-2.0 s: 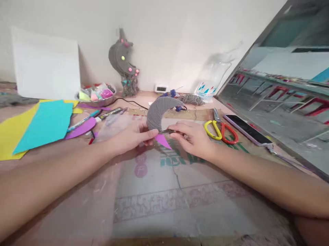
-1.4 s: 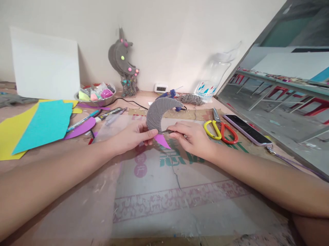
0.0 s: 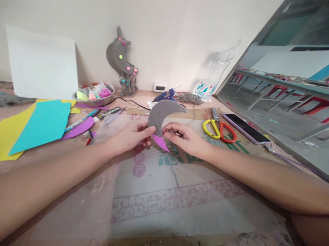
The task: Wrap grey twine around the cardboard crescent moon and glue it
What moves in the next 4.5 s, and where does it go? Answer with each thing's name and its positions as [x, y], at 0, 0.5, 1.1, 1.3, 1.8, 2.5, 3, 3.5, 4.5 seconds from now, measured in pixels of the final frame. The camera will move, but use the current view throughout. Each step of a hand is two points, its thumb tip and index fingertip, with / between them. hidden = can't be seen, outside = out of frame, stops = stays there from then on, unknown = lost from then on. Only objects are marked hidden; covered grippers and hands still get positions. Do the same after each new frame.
small metal craft knife: [175, 133] [172, 130] [170, 132] [170, 133] [170, 133] [170, 133] [171, 133] [169, 133] [173, 139]
left hand: [158, 129]/[158, 136] [156, 124]/[154, 132] [156, 125]/[153, 133] [156, 125]/[153, 134] [157, 126]/[155, 135] [156, 126]/[155, 133] [156, 126]/[154, 134] [157, 125]/[155, 133] [162, 135]/[162, 131]
right hand: [164, 134]/[165, 136] [169, 137]/[164, 127] [168, 135]/[165, 131] [167, 136]/[165, 131] [168, 136]/[166, 132] [167, 136]/[165, 131] [168, 136]/[165, 131] [166, 137]/[165, 132] [167, 143]/[166, 140]

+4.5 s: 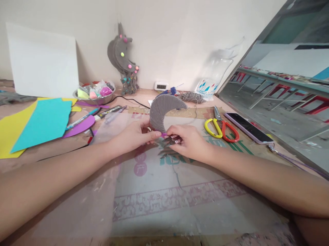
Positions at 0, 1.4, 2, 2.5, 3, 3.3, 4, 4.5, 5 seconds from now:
small metal craft knife: [175, 138] [179, 132] [175, 127] [177, 131] [177, 131] [179, 131] [172, 129] [168, 130] [168, 130]
left hand: [163, 134]/[164, 130] [160, 128]/[155, 136] [158, 127]/[153, 134] [161, 132]/[160, 137] [159, 135]/[158, 138] [157, 130]/[154, 138] [158, 124]/[152, 134] stops
right hand: [168, 142]/[167, 139] [170, 134]/[173, 136] [170, 134]/[169, 127] [165, 133]/[167, 138] [165, 133]/[167, 137] [165, 133]/[169, 136] [171, 132]/[170, 128] stops

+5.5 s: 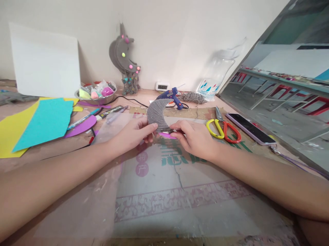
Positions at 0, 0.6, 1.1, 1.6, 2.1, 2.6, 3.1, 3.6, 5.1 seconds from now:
twine-wrapped cardboard crescent moon: [156, 115] [156, 115] [156, 113] [156, 110] [150, 109] [136, 99] [138, 99] [143, 102] [149, 104]
small metal craft knife: [170, 131] [174, 128] [179, 130] [181, 127] [183, 119] [191, 110] [191, 110] hidden hidden
left hand: [159, 126]/[154, 134] [160, 125]/[155, 134] [163, 131]/[160, 132] [158, 122]/[155, 131] [154, 117]/[150, 126] [142, 107]/[142, 115] [143, 108]/[142, 117] [146, 110]/[146, 119] [148, 114]/[146, 125]
right hand: [172, 133]/[172, 129] [174, 131]/[172, 126] [169, 133]/[173, 136] [170, 128]/[176, 134] [174, 121]/[171, 121] [179, 125]/[169, 124] [183, 143]/[163, 151] [183, 107]/[187, 120] [154, 119]/[159, 122]

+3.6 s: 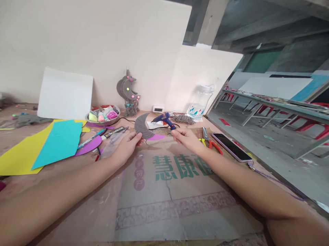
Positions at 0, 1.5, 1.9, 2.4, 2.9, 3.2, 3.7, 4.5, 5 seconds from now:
twine-wrapped cardboard crescent moon: [141, 127] [146, 129] [145, 130] [145, 134] [148, 135] [147, 133] [145, 131] [141, 133] [141, 133]
blue hot glue gun: [164, 118] [164, 118] [164, 118] [164, 118] [166, 119] [165, 118] [169, 115] [176, 144] [174, 148]
left hand: [144, 133]/[143, 140] [145, 137]/[143, 145] [145, 136]/[143, 144] [146, 137]/[143, 146] [150, 142]/[147, 151] [149, 142]/[147, 150] [149, 140]/[147, 148] [145, 137]/[143, 142] [144, 138]/[144, 140]
right hand: [172, 131]/[176, 141] [149, 141]/[153, 142] [158, 140]/[157, 141] [154, 145]/[158, 150] [172, 125]/[173, 119] [162, 125]/[165, 123] [167, 122]/[165, 121] [171, 149]/[172, 151] [169, 153]/[174, 153]

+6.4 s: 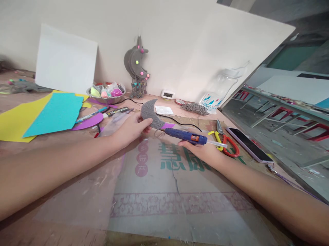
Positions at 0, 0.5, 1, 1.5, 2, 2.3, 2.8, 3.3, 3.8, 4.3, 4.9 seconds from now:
blue hot glue gun: [186, 136] [187, 135] [189, 134] [190, 132] [191, 131] [191, 130] [192, 130] [205, 120] [182, 99] [177, 104] [180, 103]
left hand: [154, 120]/[151, 124] [154, 120]/[152, 124] [153, 120]/[151, 124] [154, 119]/[150, 124] [155, 119]/[152, 124] [155, 120]/[151, 123] [155, 119]/[153, 123] [154, 118]/[151, 123] [155, 117]/[150, 123] [153, 119]/[149, 106] [150, 113]/[149, 108]
right hand: [178, 142]/[185, 142] [179, 140]/[184, 138] [181, 138]/[184, 137] [181, 137]/[184, 135] [182, 135]/[184, 134] [182, 134]/[184, 133] [183, 134]/[185, 133] [195, 125]/[195, 131] [179, 103]/[181, 104] [185, 109]/[184, 108] [169, 136]/[169, 139]

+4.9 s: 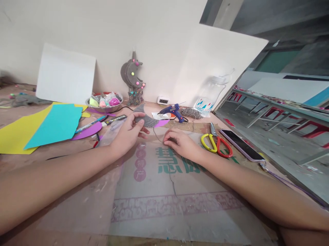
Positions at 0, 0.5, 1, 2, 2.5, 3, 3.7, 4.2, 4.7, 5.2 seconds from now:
twine-wrapped cardboard crescent moon: [145, 118] [154, 123] [154, 122] [142, 112] [141, 116] [146, 117] [149, 122] [150, 121] [149, 121] [154, 126]
strand of grey twine: [158, 136] [161, 135] [159, 135] [155, 129] [161, 134] [156, 130] [166, 133] [167, 132] [167, 131] [168, 135]
left hand: [146, 120]/[145, 116] [153, 125]/[152, 118] [155, 126]/[155, 118] [141, 117]/[141, 110] [142, 120]/[142, 114] [146, 123]/[149, 121] [156, 139]/[150, 132] [158, 141]/[149, 133] [156, 137]/[147, 131] [160, 142]/[150, 135]
right hand: [165, 141]/[165, 144] [154, 146]/[155, 151] [156, 145]/[152, 148] [159, 153]/[154, 136] [159, 167]/[147, 148] [161, 141]/[160, 129] [174, 129]/[174, 135] [174, 125]/[177, 127] [174, 129]/[175, 132] [173, 130]/[174, 132]

